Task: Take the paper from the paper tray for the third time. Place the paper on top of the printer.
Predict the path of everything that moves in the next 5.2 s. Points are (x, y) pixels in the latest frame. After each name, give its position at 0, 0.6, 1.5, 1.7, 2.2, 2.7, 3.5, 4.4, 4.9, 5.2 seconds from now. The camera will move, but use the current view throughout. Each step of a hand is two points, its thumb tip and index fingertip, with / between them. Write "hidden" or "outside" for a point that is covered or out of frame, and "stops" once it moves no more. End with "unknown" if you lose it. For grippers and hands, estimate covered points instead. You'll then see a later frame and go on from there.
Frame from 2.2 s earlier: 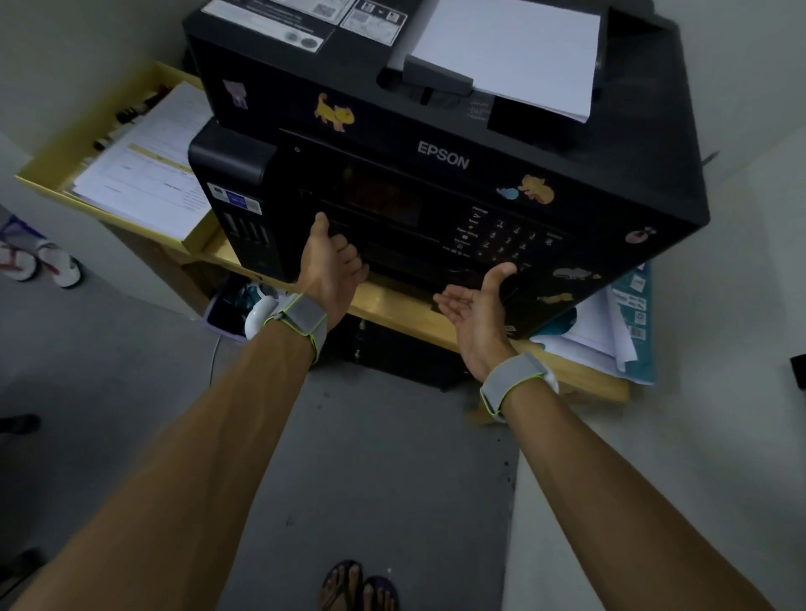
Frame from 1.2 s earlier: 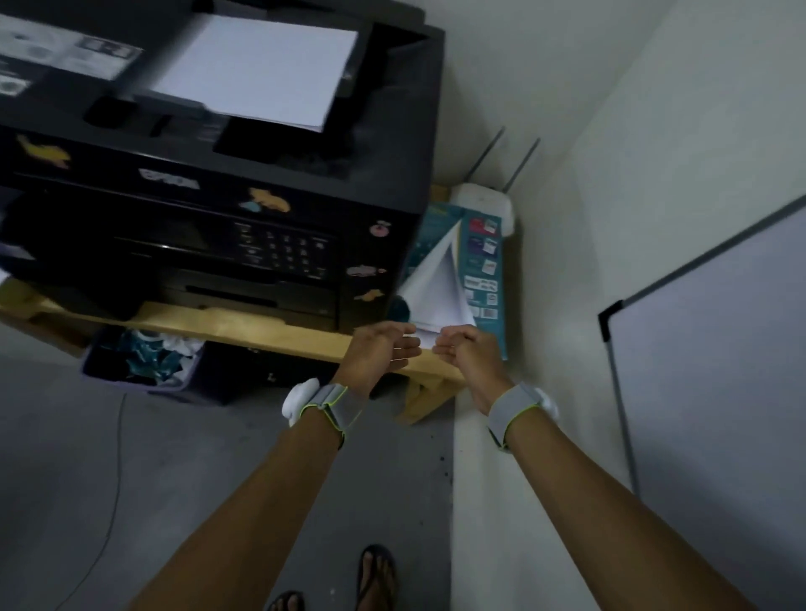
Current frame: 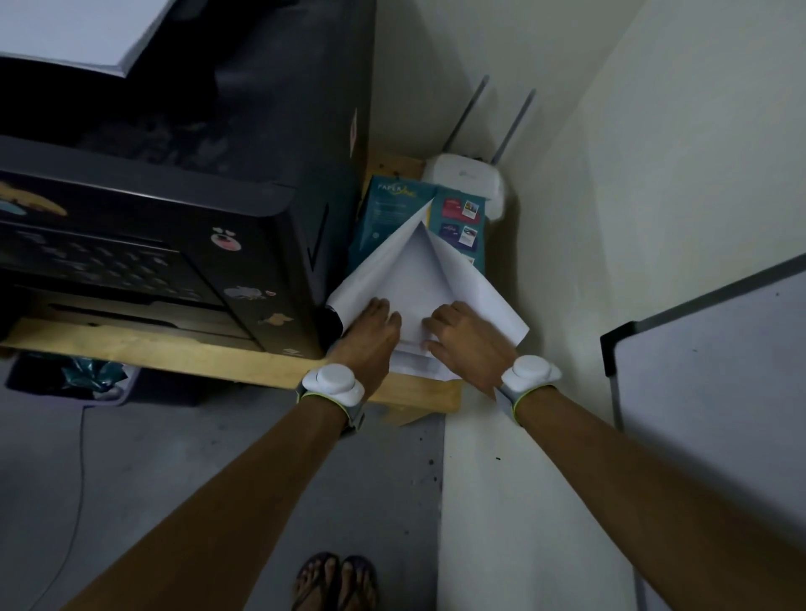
white sheet of paper: (416, 296) (414, 295) (419, 293) (419, 295) (416, 318) (441, 352) outside outside outside outside
left hand: (380, 334)/(393, 302) (382, 336)/(390, 309) (388, 348)/(404, 311) (408, 349)/(402, 313) (399, 392)/(404, 347) (349, 356)/(371, 347) unknown
right hand: (446, 373)/(443, 360) (427, 334)/(429, 336) (463, 343)/(449, 322) (461, 343)/(446, 326) (467, 388)/(450, 378) (503, 331)/(533, 286) outside outside outside outside

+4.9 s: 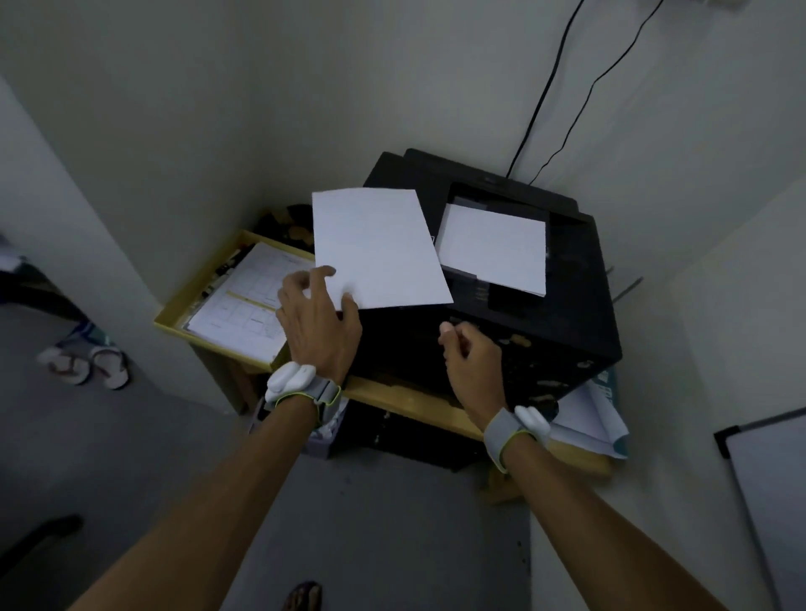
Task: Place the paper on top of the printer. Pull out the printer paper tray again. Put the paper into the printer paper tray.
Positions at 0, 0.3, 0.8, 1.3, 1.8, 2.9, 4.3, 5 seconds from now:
black printer paper tray: (422, 375) (422, 375) (422, 375) (421, 385) (420, 407) (412, 441) (411, 453) (411, 453)
white sheet of paper: (375, 247) (371, 250) (371, 250) (371, 250) (371, 250) (371, 250) (375, 252) (377, 265)
left hand: (346, 297)/(333, 275) (379, 386)/(380, 379) (400, 408)/(396, 376) (401, 398)/(399, 367) (405, 421)/(401, 395) (382, 492)/(377, 463) (321, 247)/(302, 251) (311, 262)/(311, 253)
right hand: (446, 326)/(446, 353) (454, 394)/(437, 412) (457, 380)/(431, 396) (455, 376)/(427, 394) (447, 405)/(417, 424) (429, 514)/(431, 484) (433, 258)/(440, 275) (425, 277)/(434, 273)

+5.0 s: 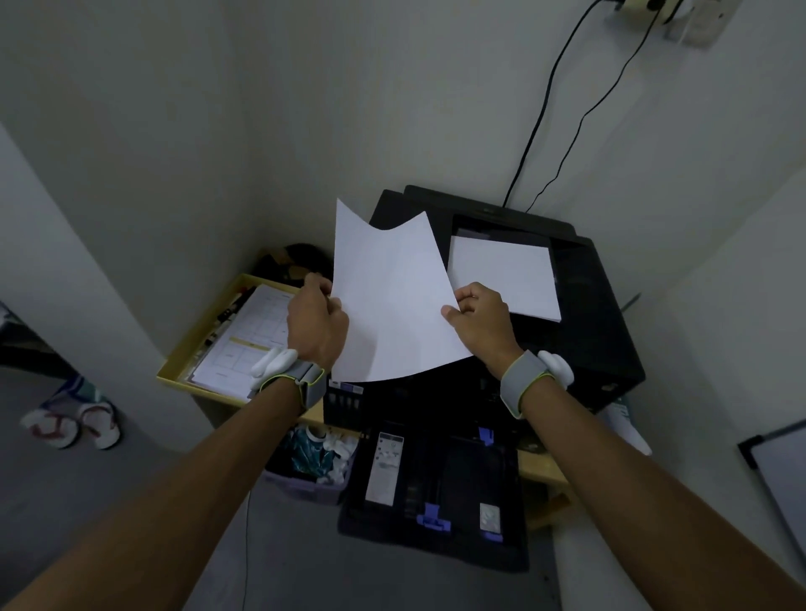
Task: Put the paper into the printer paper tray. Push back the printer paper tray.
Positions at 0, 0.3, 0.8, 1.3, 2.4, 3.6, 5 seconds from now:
black printer paper tray: (438, 491) (438, 491) (438, 491) (438, 491) (438, 491) (446, 490) (447, 416)
white sheet of paper: (393, 300) (419, 376) (462, 534) (456, 495) (443, 460) (450, 461) hidden
left hand: (329, 302)/(328, 292) (347, 402)/(347, 387) (397, 562)/(394, 536) (407, 507)/(403, 487) (393, 506)/(398, 475) (378, 504)/(384, 527) (393, 397)/(414, 406)
right hand: (445, 309)/(454, 304) (482, 397)/(492, 390) (519, 540)/(519, 545) (508, 511)/(510, 514) (491, 494)/(477, 484) (523, 526)/(482, 554) (513, 413)/(479, 431)

